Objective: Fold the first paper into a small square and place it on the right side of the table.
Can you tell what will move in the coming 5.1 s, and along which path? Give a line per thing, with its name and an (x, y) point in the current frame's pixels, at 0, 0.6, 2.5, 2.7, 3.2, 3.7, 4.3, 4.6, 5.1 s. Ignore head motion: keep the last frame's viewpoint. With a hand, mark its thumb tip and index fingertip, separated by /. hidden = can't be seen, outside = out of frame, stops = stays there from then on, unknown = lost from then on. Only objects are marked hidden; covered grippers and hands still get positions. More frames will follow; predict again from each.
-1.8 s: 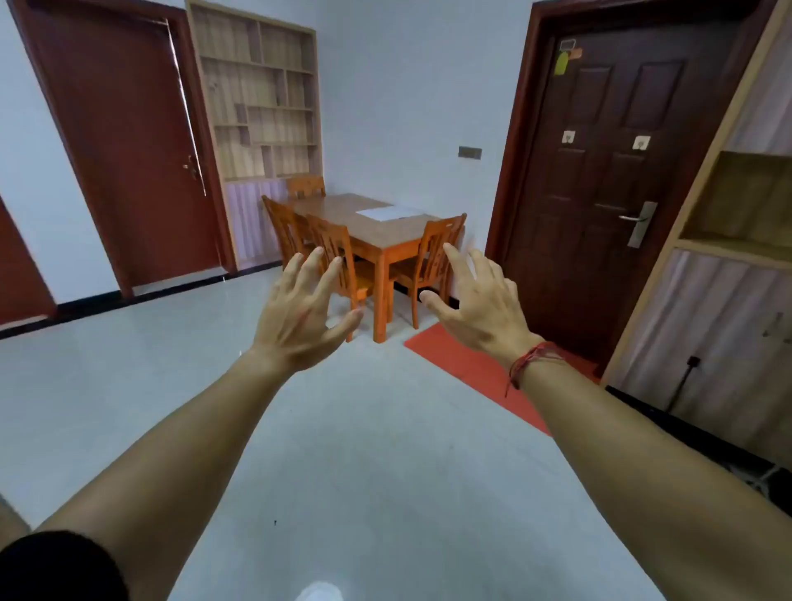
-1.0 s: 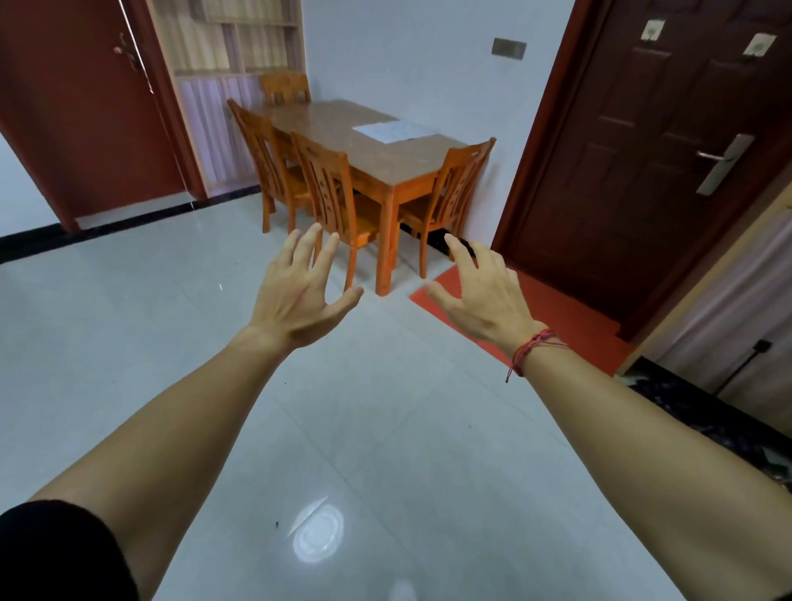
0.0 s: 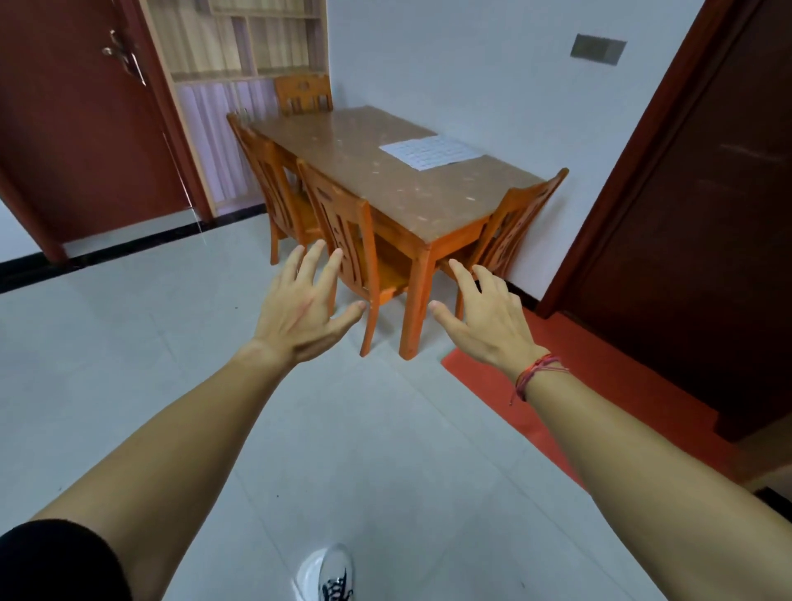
left hand: (362, 298)/(333, 249) (345, 197)/(332, 168) (394, 136)/(391, 129) (398, 143)/(395, 138) (415, 160)/(413, 152) (418, 164)/(418, 160) (410, 157)/(413, 157) (412, 150)/(412, 154) (381, 155)/(381, 155)
right hand: (434, 299)/(455, 258) (395, 195)/(413, 175) (418, 141)/(430, 135) (421, 148)/(433, 143) (423, 163)/(432, 157) (424, 168)/(428, 167) (431, 157)/(431, 157) (436, 167)/(433, 159) (440, 160)/(441, 160)

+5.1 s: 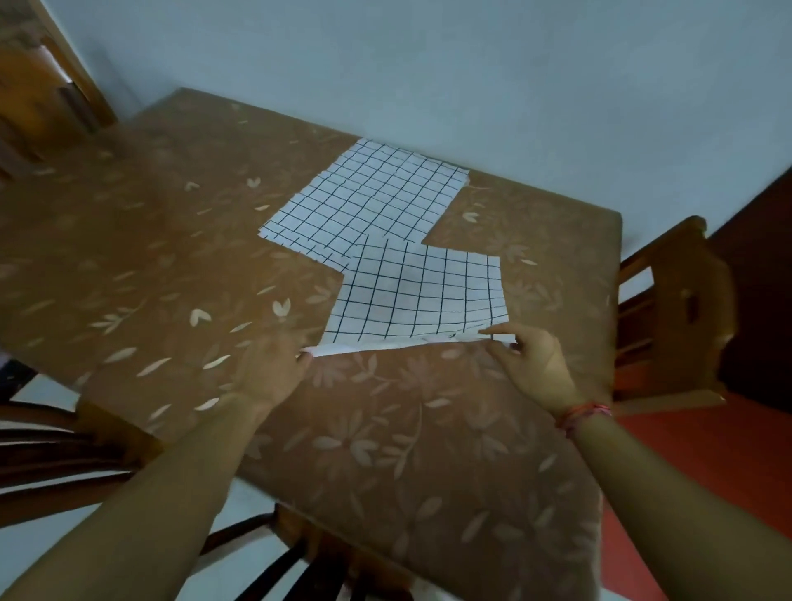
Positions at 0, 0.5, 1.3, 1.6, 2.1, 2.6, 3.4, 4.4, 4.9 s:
white grid-patterned paper sheet: (418, 297) (444, 420) (447, 425) (447, 419) (450, 425) (449, 435) (451, 442) (458, 432) (461, 427)
left hand: (303, 355)/(302, 352) (328, 450)/(307, 466) (354, 385)/(351, 386) (352, 404)/(340, 386) (361, 427)/(359, 401) (428, 541)/(419, 490) (374, 534)/(353, 482) (420, 504)/(422, 471) (420, 504)/(422, 468)
right hand: (486, 340)/(484, 333) (541, 447)/(569, 463) (529, 458)/(537, 457) (522, 440)/(529, 441) (523, 424)/(541, 417) (433, 528)/(444, 476) (496, 527)/(523, 490) (541, 417)/(539, 438) (522, 407)/(532, 421)

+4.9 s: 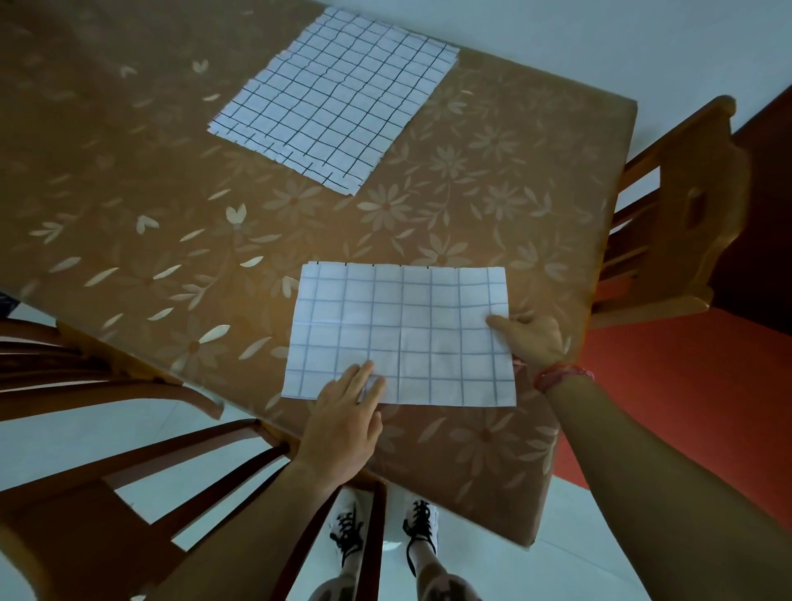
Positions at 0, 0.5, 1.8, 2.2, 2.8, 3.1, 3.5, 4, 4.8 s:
white grid-patterned paper sheet: (401, 332) (425, 330) (401, 386) (404, 352) (406, 337) stops
left hand: (377, 410)/(381, 377) (432, 418)/(416, 370) (322, 428)/(339, 418) (325, 394)/(325, 398) (353, 392)/(335, 341) (345, 376)/(333, 339) (339, 374)/(327, 346) (382, 413)/(383, 382) (346, 428)/(336, 386)
right hand: (489, 318)/(498, 332) (510, 350)/(524, 353) unknown

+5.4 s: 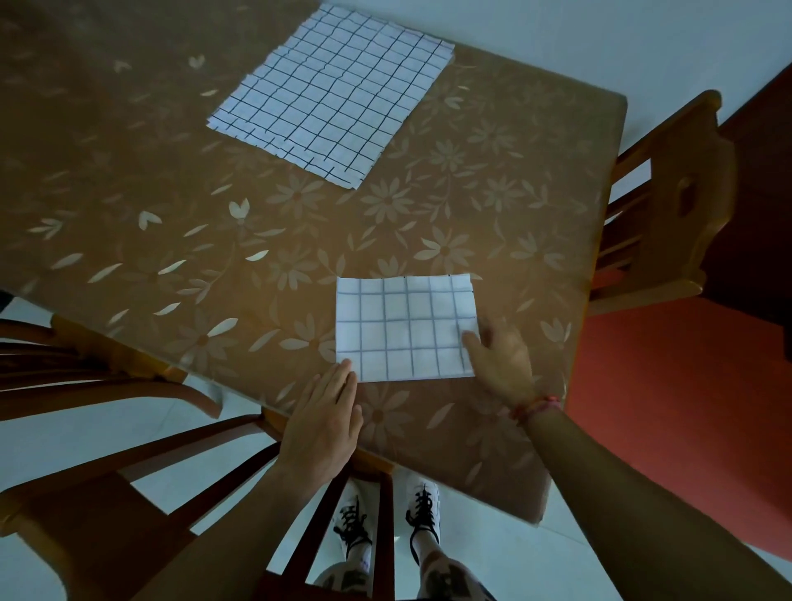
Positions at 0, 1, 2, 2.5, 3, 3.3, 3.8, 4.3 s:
white grid-patterned paper sheet: (407, 327) (410, 326) (407, 354) (406, 369) (405, 345) stops
right hand: (466, 331)/(471, 318) (462, 311)/(464, 313) unknown

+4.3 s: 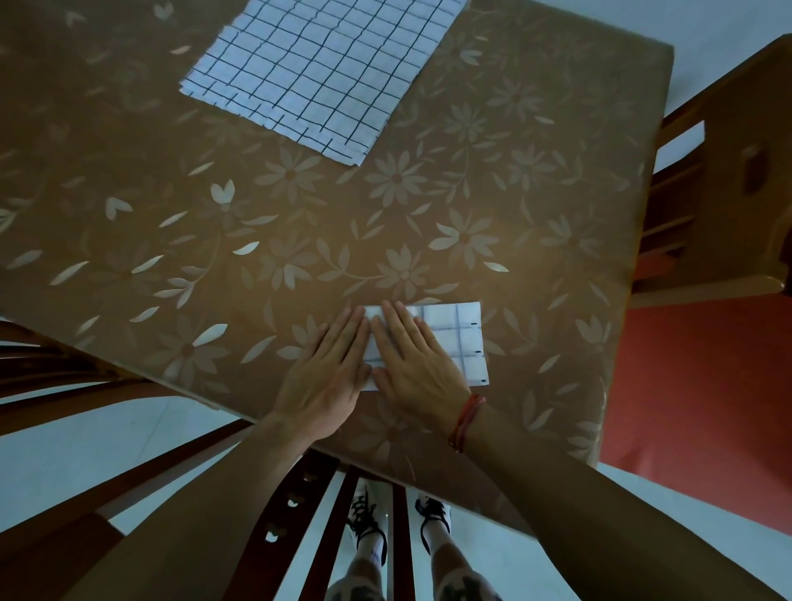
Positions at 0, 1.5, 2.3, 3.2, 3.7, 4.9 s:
white grid-patterned paper sheet: (423, 346) (419, 347) (438, 344) (424, 369) (422, 361) (417, 362)
left hand: (364, 359)/(360, 322) (364, 359)/(361, 317) (403, 402)/(403, 355) (379, 394)/(374, 400) (380, 374)/(374, 354) (381, 381)/(379, 346)
right hand: (376, 363)/(382, 320) (453, 349)/(465, 310) (467, 354)/(469, 346) (457, 400)/(451, 391) (458, 375)/(465, 374) (418, 381)/(431, 332)

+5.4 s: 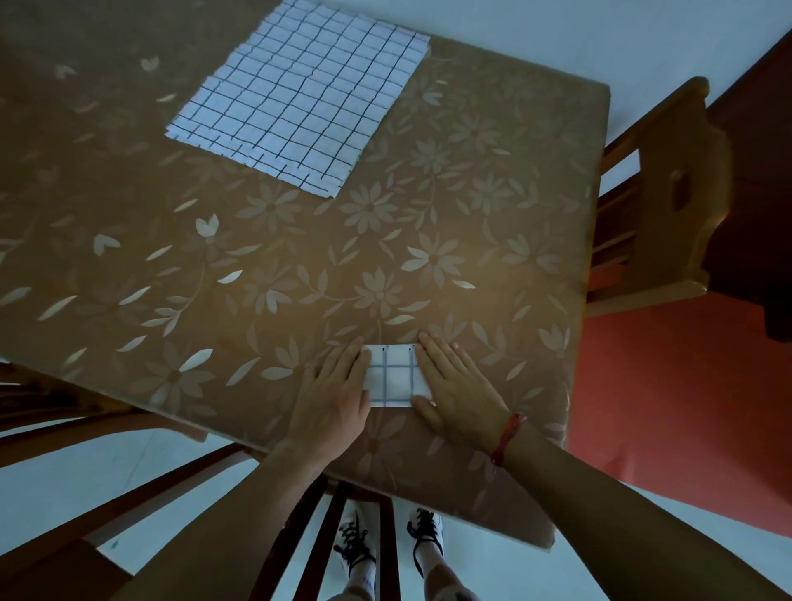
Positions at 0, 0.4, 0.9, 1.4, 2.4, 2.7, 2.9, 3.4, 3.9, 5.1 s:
white grid-patterned paper sheet: (397, 375) (403, 376) (421, 353) (477, 302) (480, 257) stops
left hand: (360, 389)/(361, 356) (362, 375)/(382, 330) (384, 344)/(394, 313) (433, 293)/(440, 280) (449, 245)/(446, 240) (452, 236)/(452, 231) (461, 253)/(460, 234) (454, 260)/(454, 236) (443, 214)/(450, 222) (434, 245)/(445, 246)
right hand: (413, 391)/(419, 341) (420, 387)/(412, 333) (455, 362)/(458, 367) (515, 319)/(514, 325) (507, 265)/(509, 268) (511, 257)/(519, 249) (477, 254)/(482, 235) (488, 271)/(503, 243) (500, 252)/(513, 229) (530, 254)/(508, 257)

